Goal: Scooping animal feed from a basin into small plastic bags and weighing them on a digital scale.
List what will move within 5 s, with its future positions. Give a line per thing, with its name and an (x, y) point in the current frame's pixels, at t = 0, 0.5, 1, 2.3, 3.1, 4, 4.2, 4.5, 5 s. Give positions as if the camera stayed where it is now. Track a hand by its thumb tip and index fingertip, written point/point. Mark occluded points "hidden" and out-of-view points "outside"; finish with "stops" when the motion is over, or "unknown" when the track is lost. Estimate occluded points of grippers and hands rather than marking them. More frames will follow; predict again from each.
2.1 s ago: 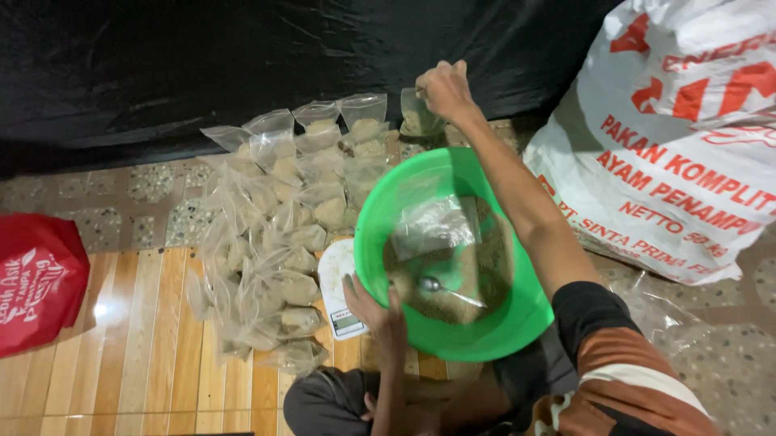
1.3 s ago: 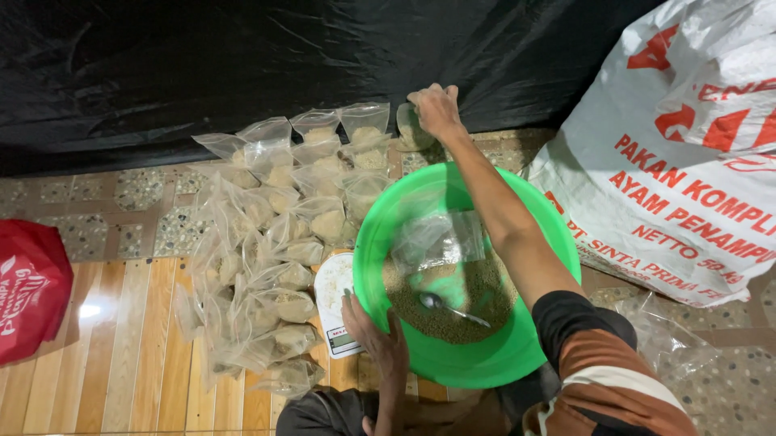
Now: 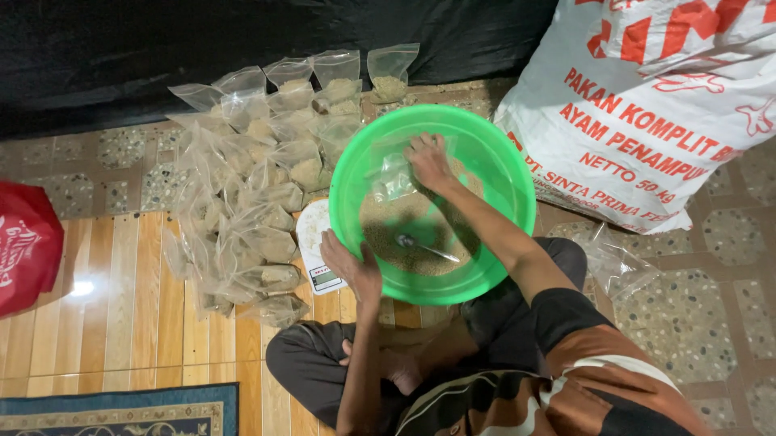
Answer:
small clear plastic zip bag: (395, 170) (396, 172) (413, 213) (394, 260) (400, 273) (412, 273) (408, 268) (413, 275) (406, 271)
left hand: (366, 244)/(330, 227) (366, 249)/(331, 233) (408, 255)/(387, 242) (408, 280)/(405, 271) (413, 282)/(406, 281) (403, 283)/(403, 267) (416, 291)/(404, 263) (439, 321)/(392, 247) (416, 280)/(399, 248)
right hand: (411, 156)/(410, 155) (416, 152)/(408, 144) (429, 199)/(431, 195) (405, 289)/(406, 271) (415, 285)/(411, 286) (422, 278)/(417, 280) (425, 282)/(417, 253) (422, 284)/(403, 261) (418, 277)/(408, 271)

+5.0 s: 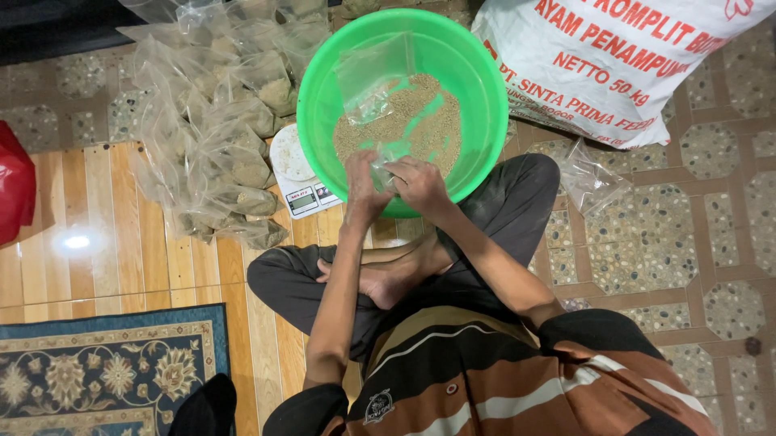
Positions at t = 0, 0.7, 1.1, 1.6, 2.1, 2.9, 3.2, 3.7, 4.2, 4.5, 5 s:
small clear plastic zip bag: (384, 171) (362, 163) (333, 164) (338, 168) (343, 166) (341, 164) (345, 166) (341, 162) (339, 164) (344, 160) (351, 160)
metal spoon: hidden (381, 162) (390, 164) (394, 168) (373, 120) (426, 143) (421, 141) (415, 164) (409, 160) (403, 134) (357, 143)
left hand: (396, 184)/(376, 148) (365, 164)/(357, 154) (357, 154)/(322, 144) (355, 162)/(338, 152) (369, 160)/(324, 145) (371, 159)/(317, 143) (362, 156)/(324, 144) (362, 155)/(323, 146) (368, 160)/(311, 140) (375, 165)/(324, 142) (378, 168)/(332, 144)
right hand: (395, 174)/(385, 168) (395, 152)/(383, 148) (414, 174)/(418, 174) (407, 170)/(411, 169) (385, 132)/(389, 131) (439, 148)/(441, 152) (436, 137)/(440, 140) (422, 168)/(432, 168) (428, 151)/(439, 152) (423, 128)/(439, 125) (382, 134)/(393, 131)

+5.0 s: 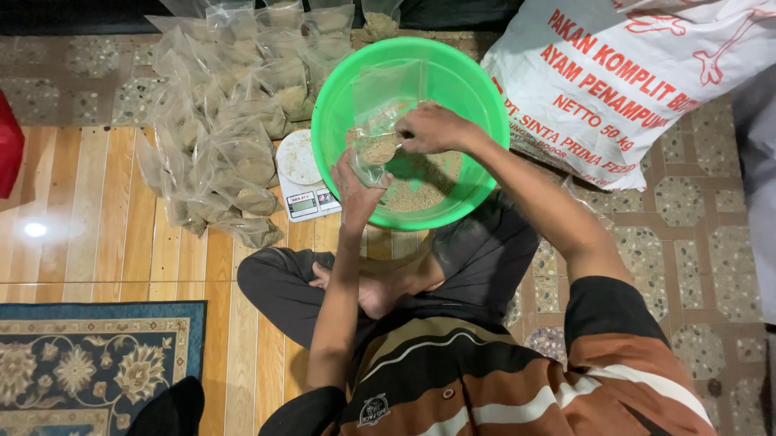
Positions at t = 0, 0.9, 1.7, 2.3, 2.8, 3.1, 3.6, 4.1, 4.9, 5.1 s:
metal spoon: (390, 145) (398, 131) (446, 157) (417, 181) (403, 183) (412, 179) (422, 135) (384, 147) (383, 136) (413, 130)
left hand: (394, 176)/(353, 149) (386, 171)/(336, 144) (378, 170)/(334, 146) (381, 167)/(338, 144) (382, 167)/(336, 143) (384, 170)/(338, 145) (387, 172)/(339, 144) (387, 174)/(339, 146) stops
right hand: (406, 144)/(415, 143) (419, 132)/(419, 133) (462, 157)/(460, 158) (429, 188)/(431, 185) (403, 184)/(408, 183) (423, 173)/(427, 175) (431, 132)/(441, 135) (401, 138)/(407, 139) (406, 130)/(403, 134) (429, 135)/(432, 132)

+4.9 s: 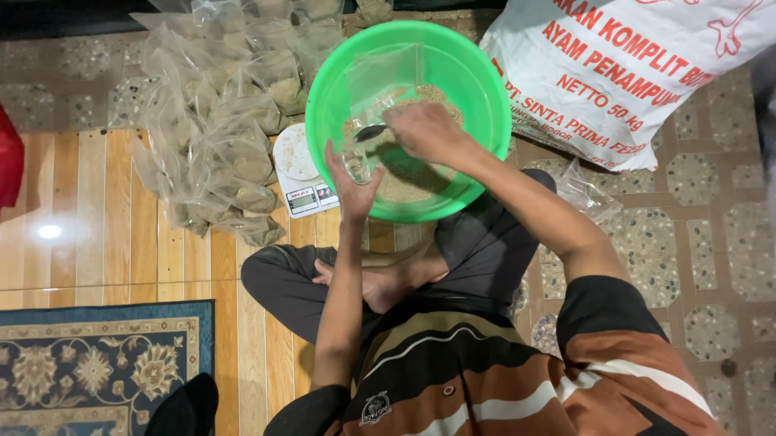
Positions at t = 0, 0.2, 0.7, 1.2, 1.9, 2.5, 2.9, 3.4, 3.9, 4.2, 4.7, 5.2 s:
metal spoon: (378, 130) (411, 119) (429, 106) (391, 135) (410, 170) (421, 175) (415, 156) (391, 167) (379, 149) (378, 135) (355, 125) (403, 120)
left hand: (383, 165)/(327, 136) (381, 166)/(328, 141) (379, 165)/(325, 142) (380, 166)/(324, 147) (375, 161)/(318, 146) (376, 160)/(321, 139) (378, 160)/(323, 137) (383, 168)/(332, 139) (384, 168)/(332, 140) (385, 170)/(337, 137) (351, 147)/(349, 134) (332, 144)/(332, 146)
right hand: (402, 122)/(399, 126) (428, 124)/(431, 121) (443, 120)/(445, 119) (403, 137)/(407, 140) (423, 173)/(414, 172) (427, 174)/(422, 176) (418, 155)/(415, 157) (390, 166)/(389, 167) (394, 160)/(395, 155) (366, 155)/(379, 165) (363, 146)/(380, 148) (409, 130)/(414, 135)

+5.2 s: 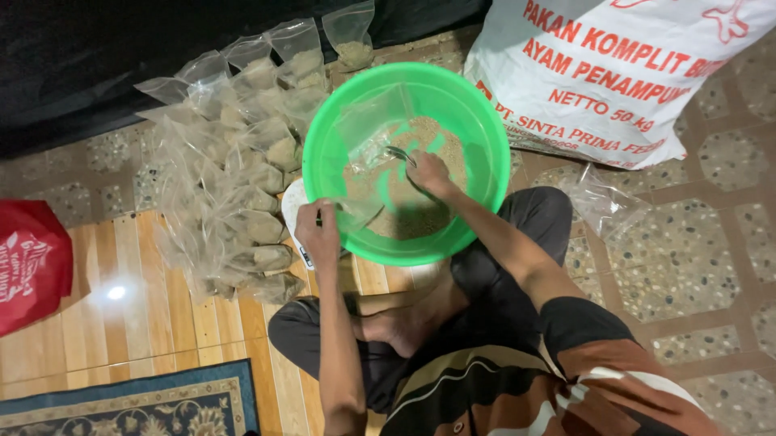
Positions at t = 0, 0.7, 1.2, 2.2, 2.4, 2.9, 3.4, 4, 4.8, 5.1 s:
small clear plastic zip bag: (354, 213) (372, 206) (372, 208) (370, 207) (363, 206) (360, 196) (359, 187) (360, 191) (354, 186) (354, 185)
metal spoon: (401, 155) (381, 135) (375, 166) (409, 180) (416, 183) (414, 204) (406, 172) (370, 163) (432, 157) (427, 183)
left hand: (328, 202)/(329, 203) (347, 209)/(349, 209) (345, 209)/(348, 210) (335, 199)/(332, 194) (336, 204)/(326, 198) (367, 202)/(358, 196) (361, 196)/(358, 198) (364, 196)/(361, 196) (359, 198)/(354, 196) (349, 198)/(350, 195)
right hand: (409, 164)/(415, 167) (390, 145)/(389, 129) (376, 172)/(382, 178) (423, 183)/(424, 188) (421, 172)/(423, 181) (427, 203)/(428, 208) (417, 172)/(431, 174) (384, 163)/(388, 160) (444, 152)/(447, 155) (435, 179)/(438, 183)

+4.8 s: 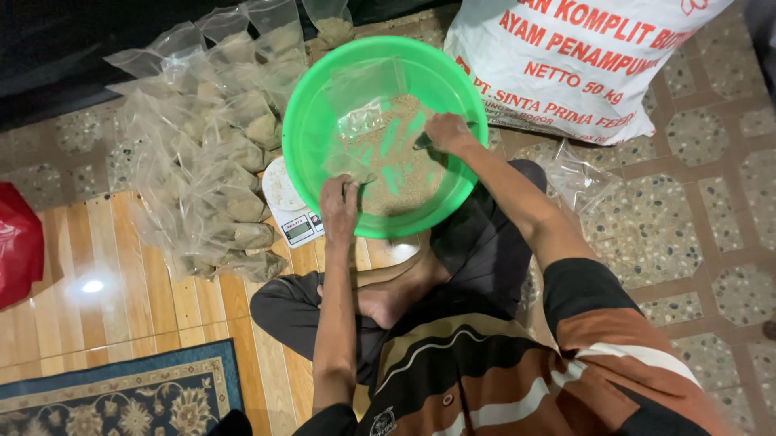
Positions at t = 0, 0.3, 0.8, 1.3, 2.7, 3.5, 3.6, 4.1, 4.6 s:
metal spoon: (426, 140) (421, 166) (400, 196) (413, 195) (386, 173) (416, 149) (418, 161) (386, 198) (406, 191)
right hand: (438, 135)/(441, 137) (429, 162)/(433, 167) (398, 194)/(405, 195) (411, 201)/(409, 202) (376, 167)/(377, 171) (425, 154)/(434, 155) (432, 166)/(437, 166) (390, 199)/(399, 204) (404, 191)/(403, 195)

